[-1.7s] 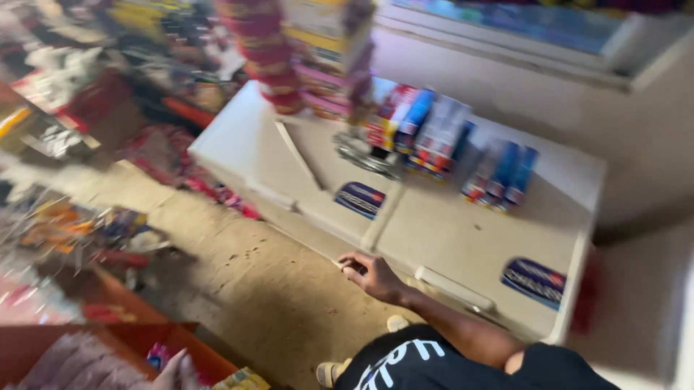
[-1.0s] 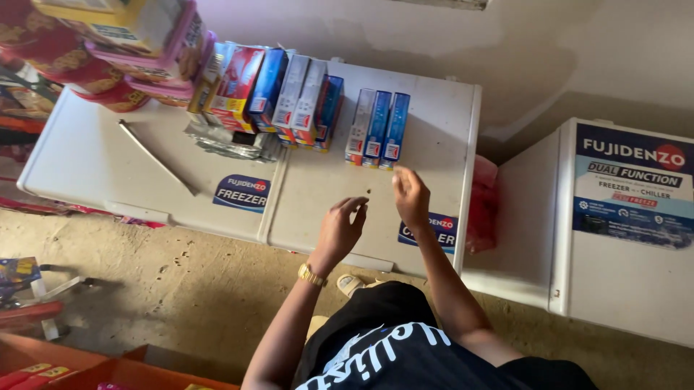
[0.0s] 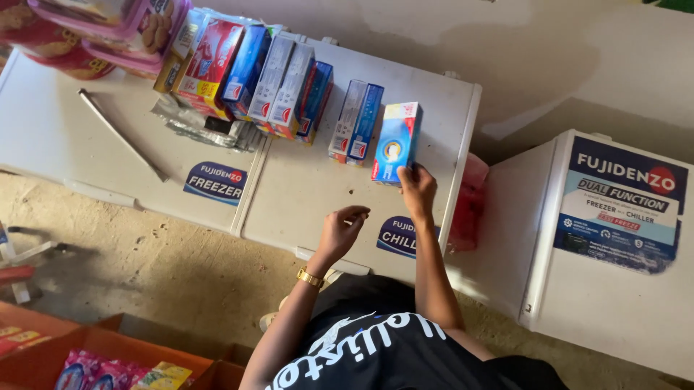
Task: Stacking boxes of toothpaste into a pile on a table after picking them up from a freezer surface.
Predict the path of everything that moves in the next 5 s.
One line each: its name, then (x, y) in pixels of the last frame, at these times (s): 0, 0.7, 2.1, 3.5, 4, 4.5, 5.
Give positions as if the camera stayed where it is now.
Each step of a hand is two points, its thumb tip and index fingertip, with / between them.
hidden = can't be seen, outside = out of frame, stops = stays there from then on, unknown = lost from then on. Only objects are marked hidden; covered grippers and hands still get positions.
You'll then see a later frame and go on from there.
blue and red Colgate box with yellow label: (396, 143) (216, 240) outside outside outside outside outside
left hand: (363, 214)/(368, 209) (236, 266)/(233, 249) outside outside outside outside outside
right hand: (400, 168)/(401, 173) (248, 295)/(233, 278) outside outside outside outside outside

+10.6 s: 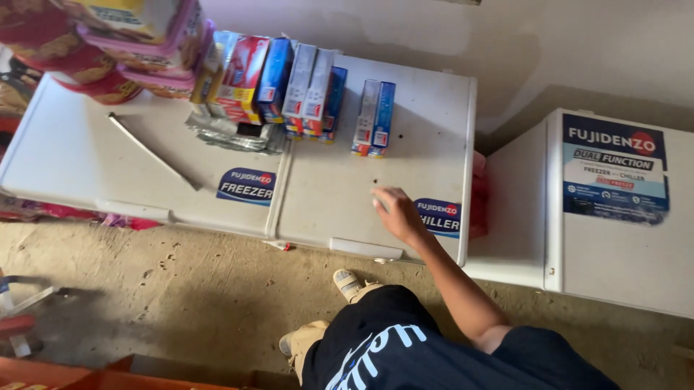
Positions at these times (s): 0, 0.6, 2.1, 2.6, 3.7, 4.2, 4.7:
blue and red Colgate box with yellow label: (383, 118) (397, 117) (391, 153) (304, 216) outside outside outside
left hand: (171, 343)/(176, 330) (382, 154)/(383, 136) (391, 148)/(381, 142) (295, 212)/(266, 193) outside unknown
right hand: (374, 204)/(371, 194) (395, 132)/(402, 128) (415, 179)/(396, 182) (338, 217)/(315, 233) outside outside outside

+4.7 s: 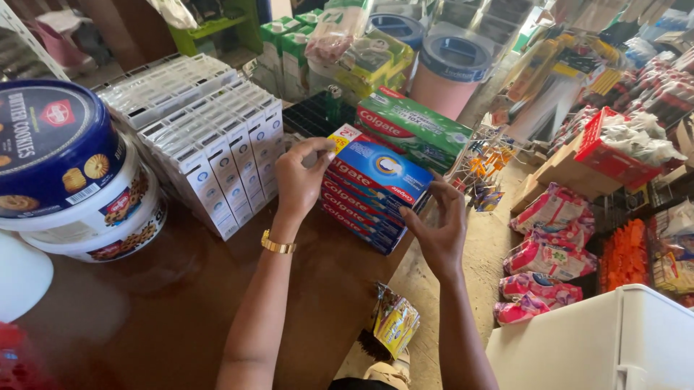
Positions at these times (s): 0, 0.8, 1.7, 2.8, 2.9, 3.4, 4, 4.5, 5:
left hand: (333, 153)/(329, 138) (327, 155)/(326, 138) (323, 162)/(321, 146) (322, 164)/(323, 150) (323, 164)/(325, 151) (323, 162)/(326, 151) (316, 156)/(318, 153) (318, 177)/(312, 174) (359, 296)/(361, 292)
right hand: (404, 210)/(434, 183) (405, 206)/(419, 189) (402, 215)/(431, 194) (392, 226)/(427, 193) (393, 225)/(428, 193) (393, 224)/(426, 193) (401, 229)/(431, 201) (422, 259)/(446, 232) (500, 365)/(522, 351)

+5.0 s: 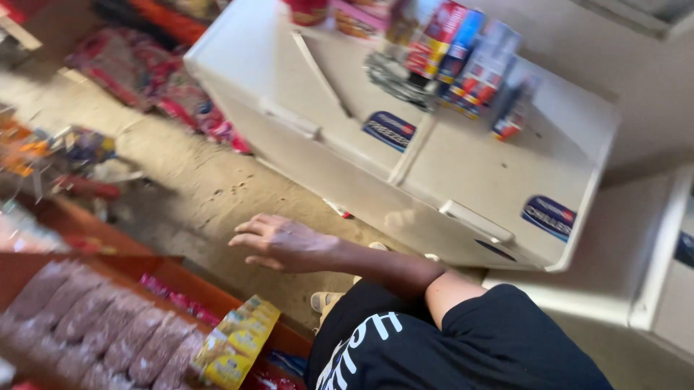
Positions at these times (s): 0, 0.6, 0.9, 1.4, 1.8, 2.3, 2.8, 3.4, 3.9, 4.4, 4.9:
dark blue Colgate Max Fresh box: (516, 106) (516, 106) (516, 106) (522, 100) (521, 96) (508, 138) (442, 159) (337, 242) (265, 333) outside outside
left hand: (213, 361)/(208, 360) (439, 197)/(436, 194) (500, 160)/(500, 159) (512, 150)/(513, 149) (503, 164)/(502, 164) (487, 137)/(482, 143) (430, 149)/(403, 155) (321, 259)/(303, 275) outside outside outside
right hand: (249, 265)/(232, 242) (419, 191)/(417, 178) (488, 143)/(489, 134) (500, 116)/(529, 98) (508, 111)/(532, 90) (532, 146)/(514, 139) (473, 155)/(445, 150) (397, 238)/(363, 207) (343, 300)/(291, 259) outside/(153, 383) outside

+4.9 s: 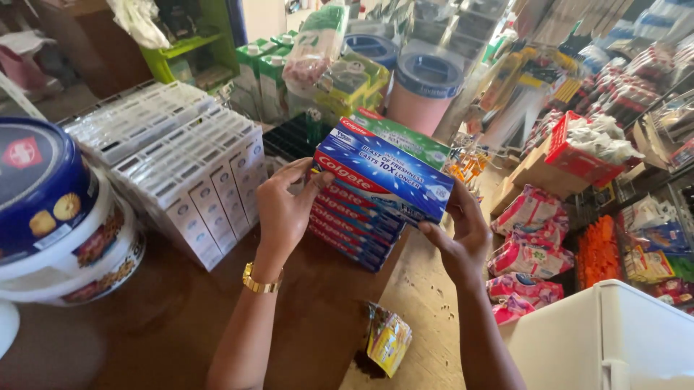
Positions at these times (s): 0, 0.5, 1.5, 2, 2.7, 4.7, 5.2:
dark blue Colgate Max Fresh box: (384, 171) (364, 152) (372, 151) (378, 150) (379, 152) hidden hidden
left hand: (332, 173)/(316, 156) (316, 152)/(309, 142) (315, 154)/(311, 144) (317, 151)/(317, 140) (320, 153)/(320, 139) (435, 316)/(442, 312) outside
right hand: (422, 226)/(455, 179) (401, 201)/(438, 160) (406, 201)/(434, 173) (414, 203)/(441, 174) (414, 208)/(445, 177) (481, 384)/(488, 367) outside

